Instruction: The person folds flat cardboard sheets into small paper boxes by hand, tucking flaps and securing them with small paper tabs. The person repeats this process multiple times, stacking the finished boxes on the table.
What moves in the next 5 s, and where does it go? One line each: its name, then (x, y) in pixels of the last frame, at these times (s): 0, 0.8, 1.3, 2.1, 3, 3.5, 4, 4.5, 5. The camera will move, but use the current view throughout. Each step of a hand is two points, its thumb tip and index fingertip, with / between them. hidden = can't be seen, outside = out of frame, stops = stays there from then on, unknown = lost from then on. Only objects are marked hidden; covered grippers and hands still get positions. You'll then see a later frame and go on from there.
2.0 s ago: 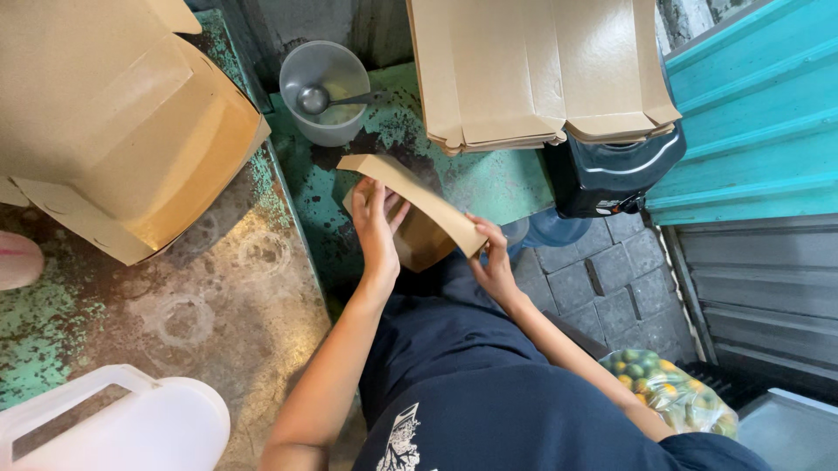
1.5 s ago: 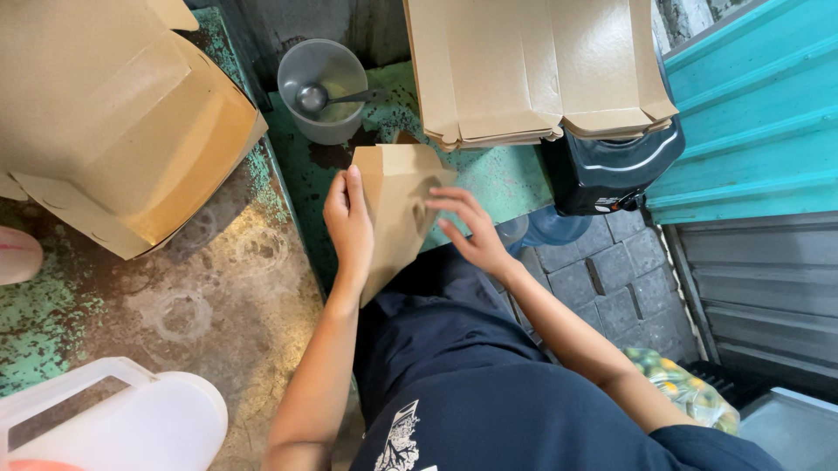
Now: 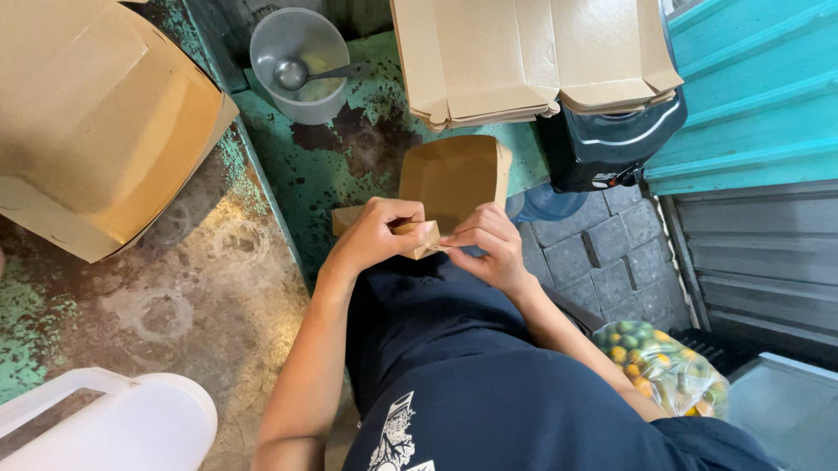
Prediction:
brown paper box: (443, 194) (441, 200) (446, 209) (445, 210) (449, 204) (458, 209) (460, 230) (451, 246) (454, 217)
left hand: (427, 231)/(405, 231) (436, 245)/(414, 242) (438, 244)/(418, 240) (441, 246)/(425, 245) (449, 243)/(432, 246) (452, 233)/(430, 240) (447, 218)/(429, 236) (437, 218)/(416, 236) (212, 147)/(256, 147)
right hand: (446, 246)/(448, 240) (445, 259)/(454, 259) (452, 262)/(455, 258) (450, 265)/(454, 258) (454, 262)/(458, 255) (461, 253)/(466, 249) (452, 249)/(457, 238) (474, 276)/(477, 256) (627, 260)/(601, 229)

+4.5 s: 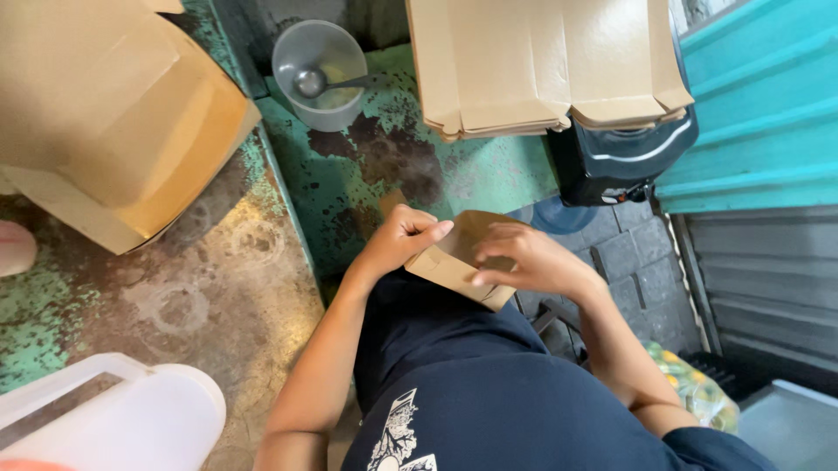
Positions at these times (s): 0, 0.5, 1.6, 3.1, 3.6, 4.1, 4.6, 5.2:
brown paper box: (458, 255) (463, 225) (93, 44) (147, 78) (142, 79) (137, 67) (148, 71) (150, 68)
stack of nested paper boxes: (115, 118) (115, 118) (115, 118) (115, 118) (115, 118) outside outside outside
left hand: (445, 227)/(424, 243) (236, 151)/(276, 152) (96, 167)/(54, 143) (129, 189)/(85, 178) (134, 186)/(29, 152) (132, 184)/(23, 166) (202, 139)/(131, 121) (193, 135)/(146, 130)
right hand: (480, 286)/(483, 265) (631, 274)/(606, 243) (122, 231)/(98, 199) (273, 62)/(268, 50) (278, 62)/(250, 19) (188, 150)/(131, 110) (201, 154)/(137, 117) (203, 150)/(141, 118)

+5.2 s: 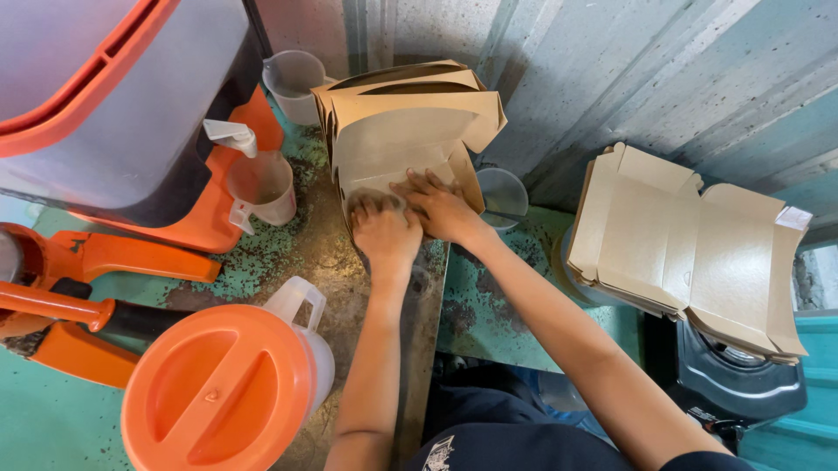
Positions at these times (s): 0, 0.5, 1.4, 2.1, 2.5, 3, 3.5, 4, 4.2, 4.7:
brown paper box: (406, 157) (422, 154) (430, 151) (428, 154) (410, 166) (419, 178) (414, 166) (441, 169) (436, 163) (445, 164)
stack of nested paper boxes: (395, 79) (405, 73) (407, 76) (406, 77) (409, 74) (415, 101) (437, 65) (416, 101) (412, 90) (416, 91)
left hand: (402, 201)/(375, 186) (373, 202)/(370, 197) (360, 190)/(355, 185) (361, 193)/(346, 165) (358, 187)/(347, 162) (358, 187)/(349, 164) (356, 180)/(349, 141) (356, 174)/(350, 152) stops
right hand: (399, 213)/(379, 179) (337, 184)/(369, 186) (352, 188)/(364, 189) (343, 169)/(352, 167) (395, 132)/(392, 105) (422, 160)/(402, 152) (380, 90)/(357, 75) (394, 211)/(385, 213) (394, 227)/(385, 234) (361, 193)/(368, 187)

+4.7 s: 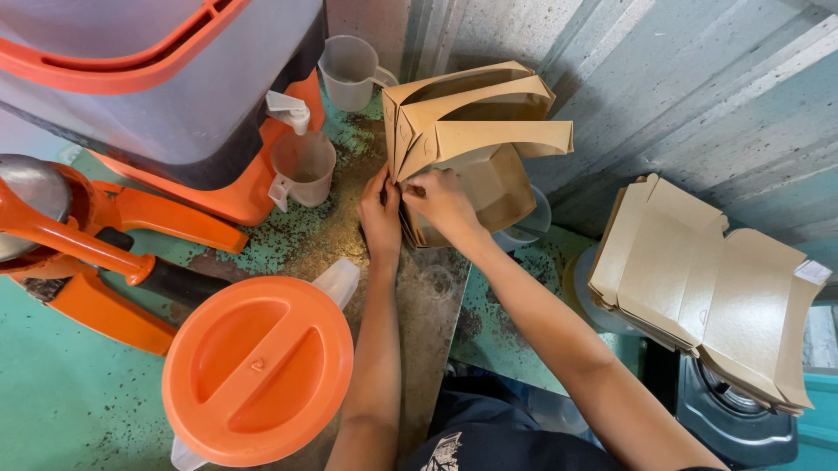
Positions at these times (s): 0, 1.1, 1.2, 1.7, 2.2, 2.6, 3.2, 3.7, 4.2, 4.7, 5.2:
brown paper box: (477, 170) (460, 167) (454, 172) (443, 190) (403, 165) (402, 174) stops
stack of nested paper boxes: (465, 94) (451, 104) (446, 102) (433, 124) (377, 100) (386, 102) stops
left hand: (390, 170)/(388, 143) (408, 177)/(389, 136) (395, 169)/(388, 141) (382, 184)/(375, 149) (344, 167)/(342, 164) (409, 242)/(357, 210) outside outside outside outside outside
right hand: (394, 186)/(401, 181) (378, 218)/(372, 196) (403, 217)/(408, 233) (448, 253)/(431, 222) (492, 293)/(487, 274) (533, 456)/(531, 459) (581, 428)/(587, 462) (546, 421)/(558, 458) (563, 410)/(571, 443) (560, 409)/(568, 443) (570, 400)/(559, 420)

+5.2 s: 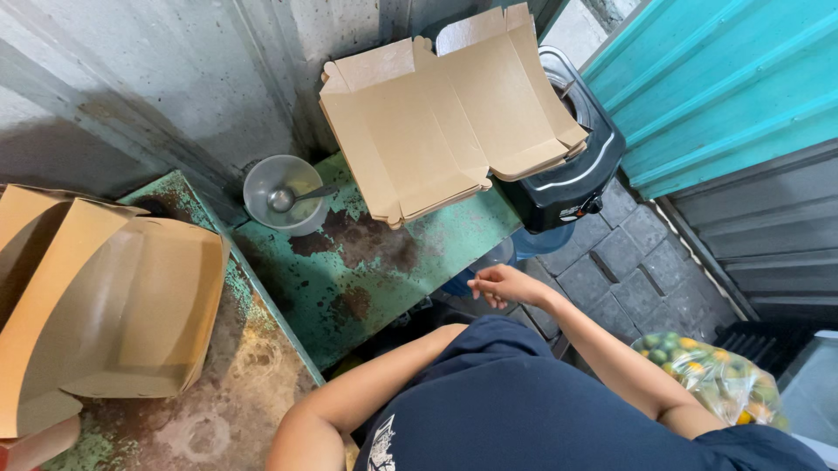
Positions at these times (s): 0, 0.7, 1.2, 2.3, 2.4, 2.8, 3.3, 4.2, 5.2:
die-cut cardboard sheet: (452, 115) (452, 113) (455, 114) (427, 148) (404, 179) (404, 179) (404, 247) (392, 255) (379, 259)
left hand: (501, 342)/(505, 349) (500, 340)/(506, 348) (492, 330)/(500, 339) (310, 207)/(349, 192) (289, 216)/(325, 196) (311, 207)/(305, 184) (353, 217)/(344, 195) (345, 228)/(309, 214) (347, 242)/(351, 234)
right hand: (459, 280)/(468, 297) (423, 208)/(412, 195) (421, 216)/(413, 200) (427, 229)/(417, 235) (416, 274)/(403, 272) (413, 299)/(406, 290) (397, 213)/(382, 202) (352, 221)/(355, 230) (344, 228)/(352, 222)

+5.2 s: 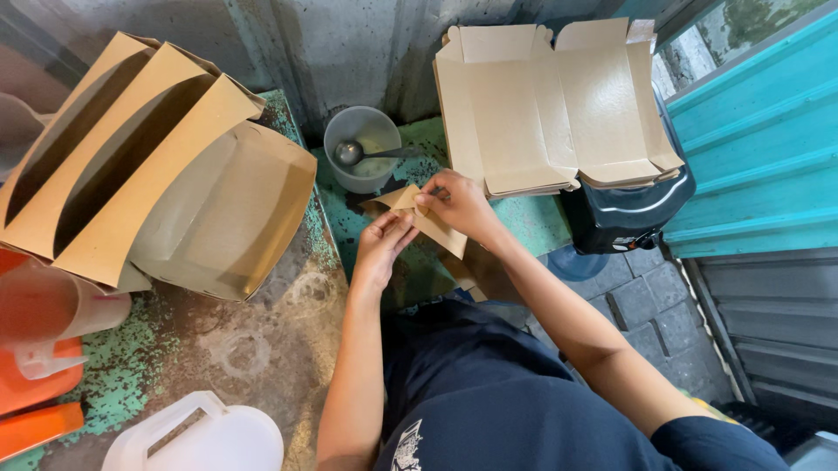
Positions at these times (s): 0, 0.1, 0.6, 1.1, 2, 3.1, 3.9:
die-cut cardboard sheet: (439, 233) (441, 234) (445, 234) (452, 247) (452, 249) (450, 245) (454, 254)
left hand: (411, 209)/(414, 203) (416, 214)/(417, 204) (421, 214)/(422, 210) (414, 207)/(414, 208) (420, 216)/(415, 199) (424, 221)/(411, 209) (410, 219)/(397, 212)
right hand: (412, 194)/(420, 192) (413, 194)/(422, 191) (419, 188)/(424, 193) (415, 188)/(427, 185) (421, 188)/(434, 186) (424, 206)/(439, 202) (445, 220)/(449, 218)

